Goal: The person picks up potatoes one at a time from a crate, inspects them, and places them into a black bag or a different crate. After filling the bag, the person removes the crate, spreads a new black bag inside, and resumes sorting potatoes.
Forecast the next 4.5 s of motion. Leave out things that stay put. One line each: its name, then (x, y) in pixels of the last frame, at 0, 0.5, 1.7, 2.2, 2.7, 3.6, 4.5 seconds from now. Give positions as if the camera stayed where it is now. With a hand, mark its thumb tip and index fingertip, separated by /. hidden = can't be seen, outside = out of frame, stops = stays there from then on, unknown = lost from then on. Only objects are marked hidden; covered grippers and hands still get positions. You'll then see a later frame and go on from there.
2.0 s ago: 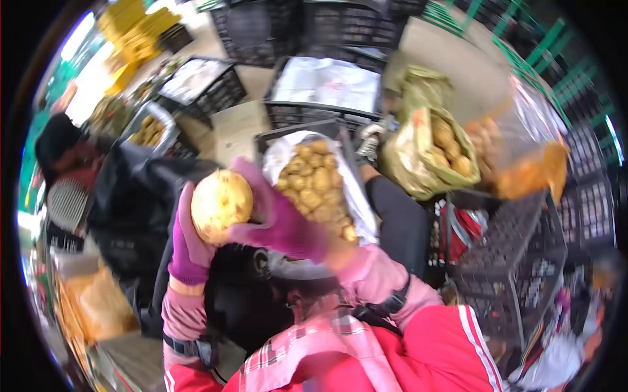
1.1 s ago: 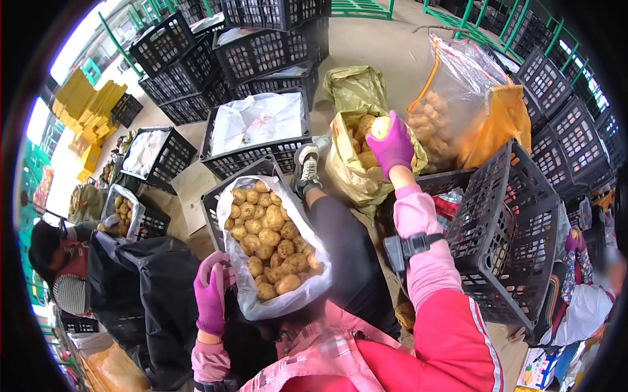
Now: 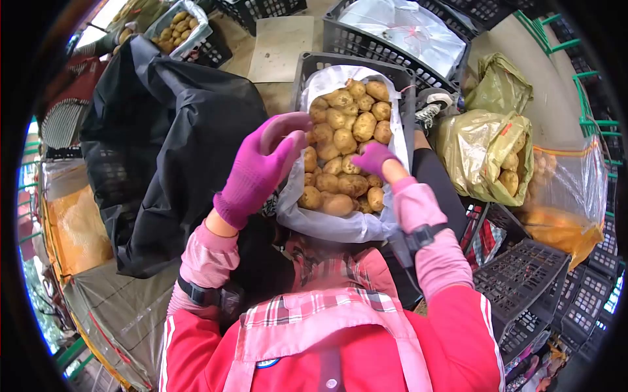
large oblong speckled potato: (354, 164) hidden (300, 128) (319, 140) (318, 125) (324, 133) (299, 150)
left hand: (300, 134)/(308, 121) (284, 151)/(290, 127) (247, 143)/(264, 106) (283, 154)/(281, 120) (266, 140)/(280, 107) (262, 133)/(278, 113) (256, 228)/(248, 117)
right hand: (352, 163)/(363, 158) (343, 165)/(341, 165) (245, 162)/(284, 85) (272, 183)/(307, 106) (293, 160)/(327, 95) (293, 175)/(321, 112) (296, 206)/(319, 133)

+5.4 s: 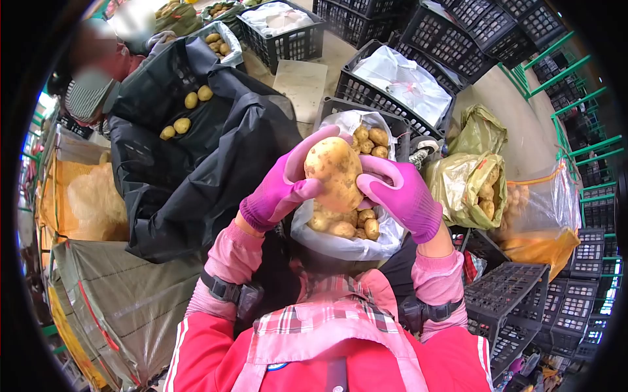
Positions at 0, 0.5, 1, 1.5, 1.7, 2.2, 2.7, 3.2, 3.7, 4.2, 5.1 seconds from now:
large oblong speckled potato: (334, 173) (336, 177) (207, 114) (201, 159) stops
oval potato with brown patch: hidden hidden hidden hidden hidden (350, 164) (343, 156) (339, 153) (332, 155) (323, 153) (329, 169)
left hand: (322, 183)/(335, 129) (322, 170)/(336, 134) (186, 106)/(180, 88) (300, 127)/(304, 113) (340, 167)/(344, 150) (335, 164)/(334, 154) (324, 149)/(335, 152) (320, 146)/(330, 144) (329, 165)/(320, 136) (323, 159)/(315, 137) (326, 164)/(327, 153)
right hand: (364, 179)/(353, 166) (364, 175)/(351, 167) (410, 176)/(398, 164) (348, 215)/(352, 206) (326, 236)/(336, 222) (363, 161)/(348, 138) (333, 171)/(355, 131) (342, 159)/(350, 127) (343, 166)/(346, 135) (333, 165)/(339, 135) (350, 159)/(341, 140)

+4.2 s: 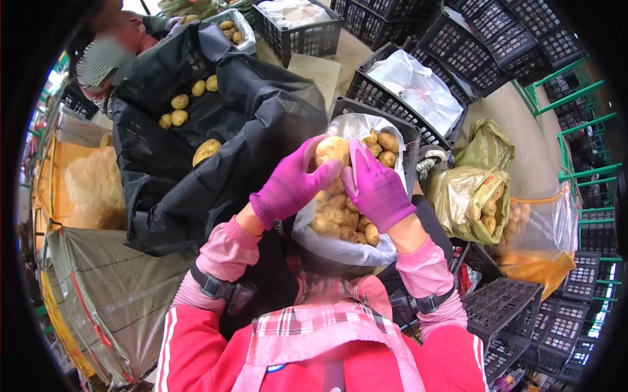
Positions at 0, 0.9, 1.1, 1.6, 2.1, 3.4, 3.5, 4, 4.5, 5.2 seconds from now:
oval potato with brown patch: (333, 155) (337, 172) (339, 157) (337, 162) (338, 164) (211, 116) stops
round yellow potato: hidden hidden hidden hidden hidden hidden (346, 203) (357, 176) (357, 173) hidden
left hand: (337, 165)/(329, 140) (340, 171)/(339, 159) (326, 145)/(342, 152) (336, 147)/(344, 150) (344, 177)/(343, 132) (340, 165)/(344, 147) (337, 171)/(337, 150) (342, 168)/(357, 162) (351, 194)/(357, 146) (271, 126)/(272, 99)
right hand: (345, 172)/(355, 141) (363, 167)/(356, 146) (376, 162)/(381, 137) (364, 176)/(369, 144) (360, 188)/(364, 141) (326, 211)/(331, 206) (349, 196)/(350, 190) (351, 203)/(372, 156) (357, 196)/(375, 148) (366, 227)/(372, 216)

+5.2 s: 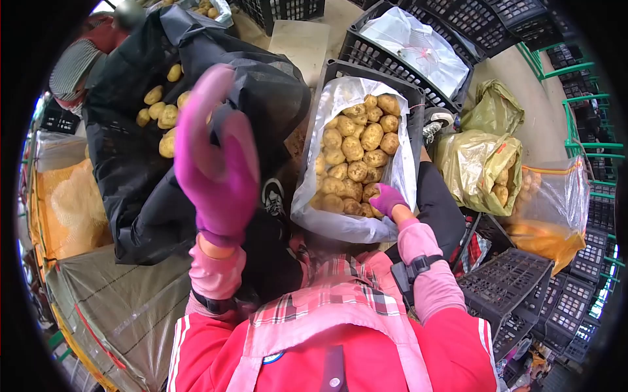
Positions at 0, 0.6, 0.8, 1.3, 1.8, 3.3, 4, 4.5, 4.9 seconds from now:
smooth pale potato: hidden hidden hidden (389, 174) (374, 169) (171, 97) (240, 128) (233, 126) (233, 126)
left hand: (233, 114)/(227, 78) (347, 178)/(354, 148) (335, 169)/(340, 145) (358, 179)/(348, 149) (363, 201)/(360, 132) (183, 102)/(180, 91) (243, 133)/(251, 124) (223, 151)/(208, 152) (216, 137)/(214, 138)
right hand: (371, 200)/(377, 187) (366, 214)/(370, 199) (369, 217)/(377, 199) (395, 190)/(398, 145) (378, 191)/(397, 127) (248, 133)/(223, 114) (246, 133)/(233, 125) (259, 127)/(236, 116) (261, 129)/(236, 117)

